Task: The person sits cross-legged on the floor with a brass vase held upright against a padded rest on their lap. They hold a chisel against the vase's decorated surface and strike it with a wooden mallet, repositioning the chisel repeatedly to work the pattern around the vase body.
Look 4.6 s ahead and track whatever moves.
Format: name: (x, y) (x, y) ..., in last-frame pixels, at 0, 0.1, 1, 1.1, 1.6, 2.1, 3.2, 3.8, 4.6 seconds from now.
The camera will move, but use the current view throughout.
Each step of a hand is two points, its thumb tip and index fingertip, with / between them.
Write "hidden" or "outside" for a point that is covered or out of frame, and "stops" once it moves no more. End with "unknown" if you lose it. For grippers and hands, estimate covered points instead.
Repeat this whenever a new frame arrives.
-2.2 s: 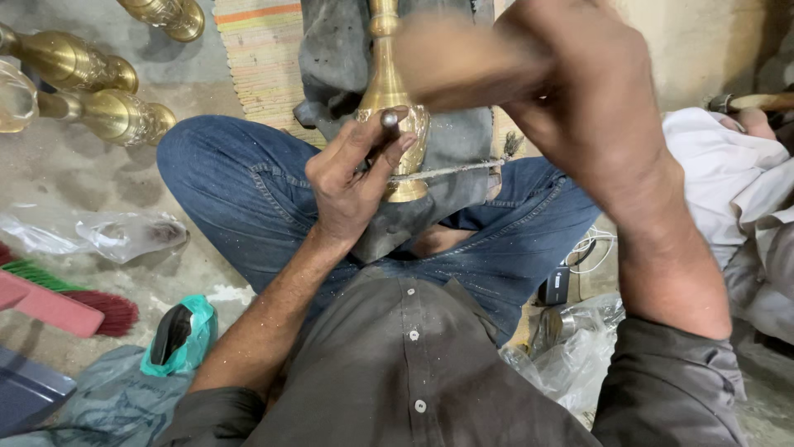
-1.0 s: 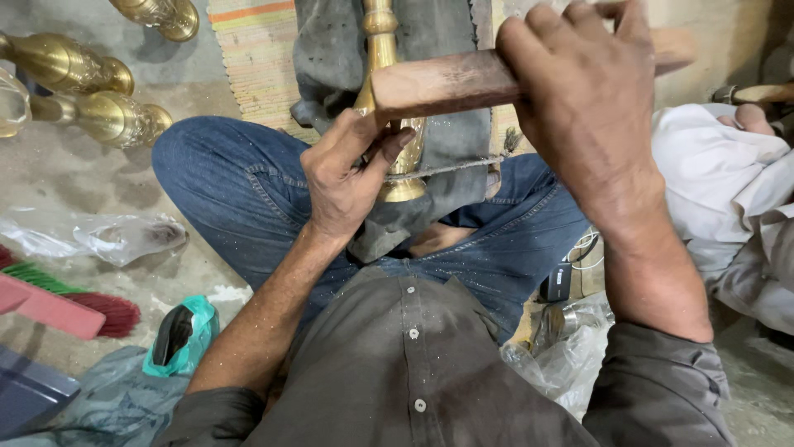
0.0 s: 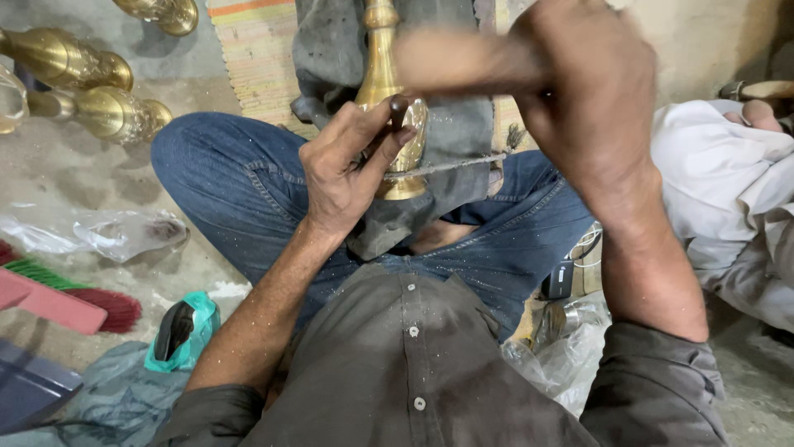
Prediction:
wooden mallet block: (496, 62) (481, 39) (481, 43) (517, 80) (501, 67) (539, 44) (503, 82) (431, 96) (434, 127)
metal chisel: (397, 114) (398, 113) (401, 119) (399, 131) (401, 124) (402, 126) (398, 133) (307, 44) (321, 39)
left hand: (407, 136)/(399, 100) (408, 136)/(398, 101) (406, 141)/(401, 106) (411, 141)/(401, 119) (407, 143)/(402, 107) (405, 149)/(401, 114) (396, 149)/(398, 119) (304, 34)/outside (329, 31)/outside
right hand: (526, 79)/(528, 48) (512, 83)/(516, 62) (506, 84)/(505, 70) (518, 86)/(522, 60) (517, 88)/(524, 53) (519, 98)/(518, 70) (516, 87)/(525, 56) (404, 152)/(429, 99) (399, 147)/(408, 102)

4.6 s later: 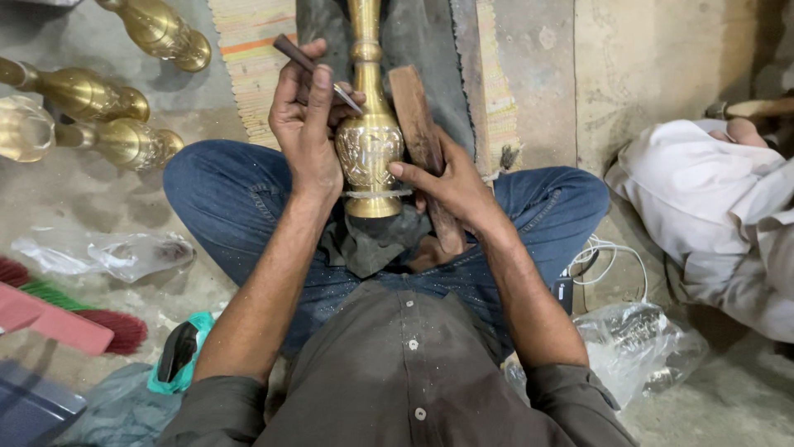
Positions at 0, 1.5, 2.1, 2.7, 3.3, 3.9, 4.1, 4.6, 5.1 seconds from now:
wooden mallet block: (424, 149) (492, 115) (519, 112) (526, 119) (540, 88) (549, 78) (539, 76) (512, 95) (507, 118)
metal chisel: (318, 73) (412, 136) (424, 138) (416, 145) (426, 133) (428, 133) (429, 132) (429, 135) (422, 143)
engraved brass vase: (368, 102) (390, 100) stops
left hand: (325, 67)/(324, 36) (414, 158)/(410, 131) (426, 162)/(421, 123) (426, 161)/(419, 129) (422, 160)/(420, 124) (424, 161)/(425, 124) (422, 161)/(422, 125) stops
right hand: (391, 168)/(401, 127) (505, 138)/(501, 88) (536, 124)/(545, 98) (532, 130)/(541, 103) (529, 104)/(545, 90) (510, 104)/(542, 92) (522, 110)/(549, 90) (521, 121)/(528, 93) (521, 131)/(531, 109)

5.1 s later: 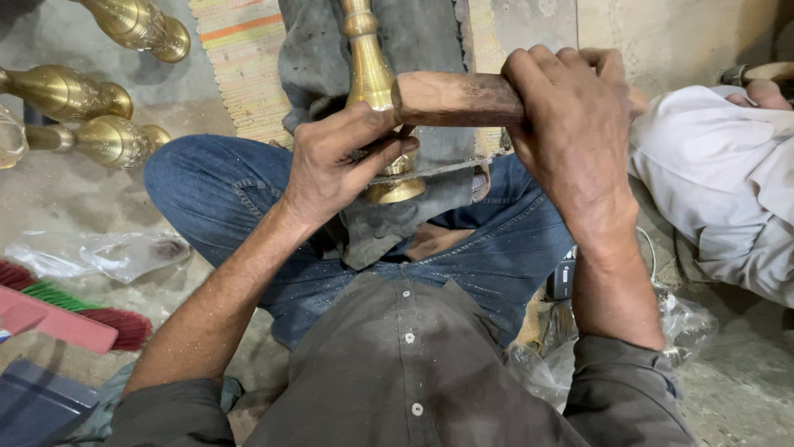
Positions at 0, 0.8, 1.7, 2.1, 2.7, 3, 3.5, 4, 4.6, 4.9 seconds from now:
wooden mallet block: (496, 99) (483, 97) (465, 92) (482, 65) (488, 88) (476, 81) (480, 77) (479, 61) (450, 66) (483, 54)
metal chisel: (406, 130) (410, 126) (391, 122) (390, 120) (382, 129) (390, 120) (395, 115) stops
left hand: (407, 149)/(406, 117) (405, 153)/(410, 114) (391, 145)/(388, 109) (393, 148)/(389, 112) (393, 150)/(385, 119) (392, 148)/(387, 110) (392, 148)/(392, 108) (391, 146)/(383, 109) (389, 146)/(386, 106) (389, 143)/(386, 103)
right hand: (512, 112)/(521, 88) (505, 112)/(515, 83) (488, 104)/(489, 77) (484, 83)/(498, 52) (506, 84)/(507, 67) (486, 84)/(499, 52) (503, 83)/(506, 51) (496, 85)/(508, 57) (482, 85)/(490, 70) (510, 58)/(527, 43)

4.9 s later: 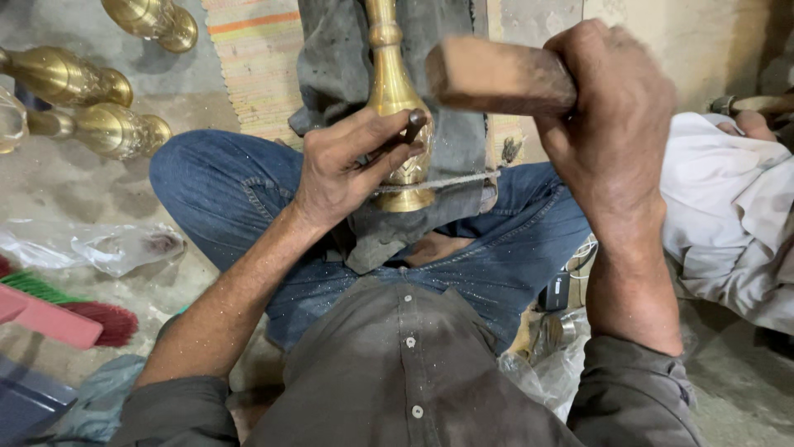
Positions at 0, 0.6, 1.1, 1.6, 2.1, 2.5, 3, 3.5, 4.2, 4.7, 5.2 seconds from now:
wooden mallet block: (515, 77) (510, 95) (532, 68) (511, 110) (514, 110) (602, 268) hidden hidden (582, 224) (492, 110) (455, 125)
metal chisel: (414, 125) (414, 129) (414, 129) (405, 141) (393, 129) (129, 254) hidden hidden (176, 290) (271, 122) (248, 140)
engraved brass vase: (392, 92) (392, 92) (392, 92) (392, 92) (392, 92) (392, 92) (392, 92) (392, 92) (392, 92) (392, 92) (325, 117)
grey cloth-covered padded rest: (351, 81) (351, 81) (351, 81) (351, 81) (351, 81) (351, 81) (351, 81) (351, 81) (351, 81) (348, 89) (340, 98)
left hand: (410, 154)/(412, 115) (411, 157)/(412, 124) (409, 159)/(414, 122) (407, 158)/(412, 127) (398, 155)/(402, 125) (136, 231)/(127, 226) (286, 221)/(279, 219) (272, 204)/(263, 216) (152, 283)/(111, 266) (251, 39)/(269, 11) (244, 87)/(236, 50)
right hand: (539, 83)/(560, 71) (533, 113)/(543, 81) (515, 101)/(547, 82) (529, 100)/(533, 91) (545, 103)/(547, 88) (600, 225)/(586, 243) (544, 262)/(503, 263) (552, 268)/(512, 270) (552, 209)/(554, 214) (411, 75)/(428, 62) (375, 98)/(399, 108)

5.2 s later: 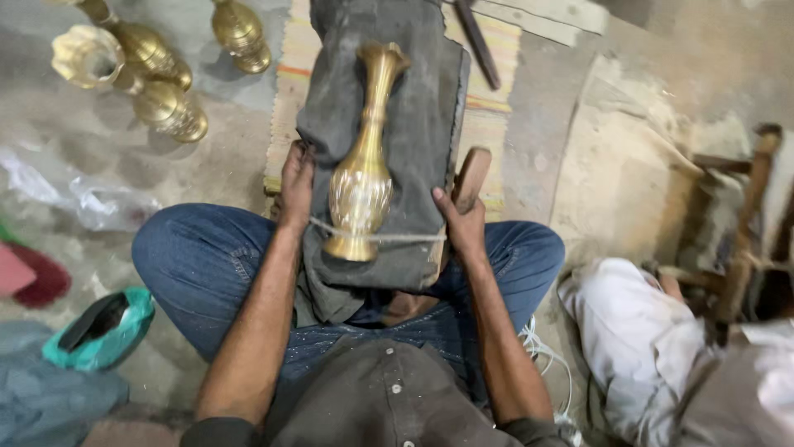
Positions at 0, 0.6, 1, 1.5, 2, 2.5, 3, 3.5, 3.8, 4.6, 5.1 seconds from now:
wooden mallet block: (468, 192) (458, 206) (412, 211) (436, 185) (437, 163) (446, 171) (449, 161) (466, 162) (454, 164) (464, 168) (466, 168)
metal chisel: (304, 149) (292, 179) (316, 180) (358, 182) (383, 200) (368, 199) (373, 197) (376, 197) stops
grey cloth-covered padded rest: (395, 143) (411, 133) stops
left hand: (323, 111)/(326, 86) (303, 169)/(302, 158) (324, 191)/(323, 181) (369, 201)/(364, 177) (389, 215)/(385, 186) (385, 207)/(374, 189) (382, 209)/(373, 185) (382, 206)/(373, 187) (386, 208)/(379, 184) (387, 209)/(380, 187) (387, 210)/(382, 180)
right hand: (419, 153)/(428, 168) (436, 200)/(463, 178) (381, 219)/(400, 190) (414, 207)/(442, 181) (447, 197)/(449, 145) (455, 186)/(448, 143) (460, 159)/(465, 143) (471, 159)/(473, 144) (468, 159)/(472, 140) (465, 169)/(476, 149) (471, 168)/(479, 150)

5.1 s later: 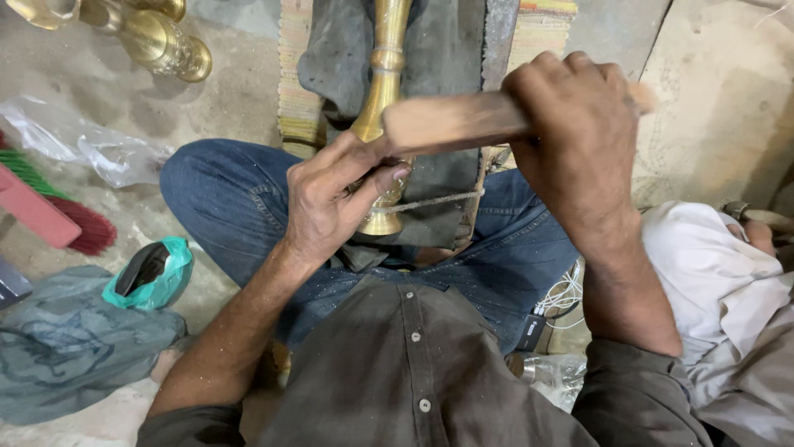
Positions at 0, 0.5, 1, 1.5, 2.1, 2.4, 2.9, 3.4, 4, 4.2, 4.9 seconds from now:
wooden mallet block: (502, 117) (509, 102) (514, 103) (521, 98) (482, 119) (496, 106) (489, 112) (437, 154) (444, 164) (460, 163) (450, 166)
metal chisel: (391, 161) (400, 151) (399, 151) (398, 155) (398, 153) (398, 156) (259, 112) (320, 137) (322, 142) (315, 146) (326, 141)
left hand: (401, 172)/(392, 137) (400, 175)/(396, 137) (398, 176)/(394, 138) (395, 178)/(392, 140) (395, 181)/(395, 142) (392, 181)/(389, 148) (284, 119)/(275, 96) (336, 157)/(337, 131) (341, 163)/(339, 137) (332, 163)/(328, 138) (342, 163)/(339, 140)
right hand: (510, 114)/(521, 92) (502, 113)/(528, 104) (505, 107)/(529, 103) (496, 123)/(513, 111) (494, 126)/(514, 67) (496, 144)/(506, 113) (460, 155)/(483, 131) (398, 185)/(424, 147) (407, 182)/(424, 147) (428, 174)/(441, 146) (408, 189)/(434, 148)

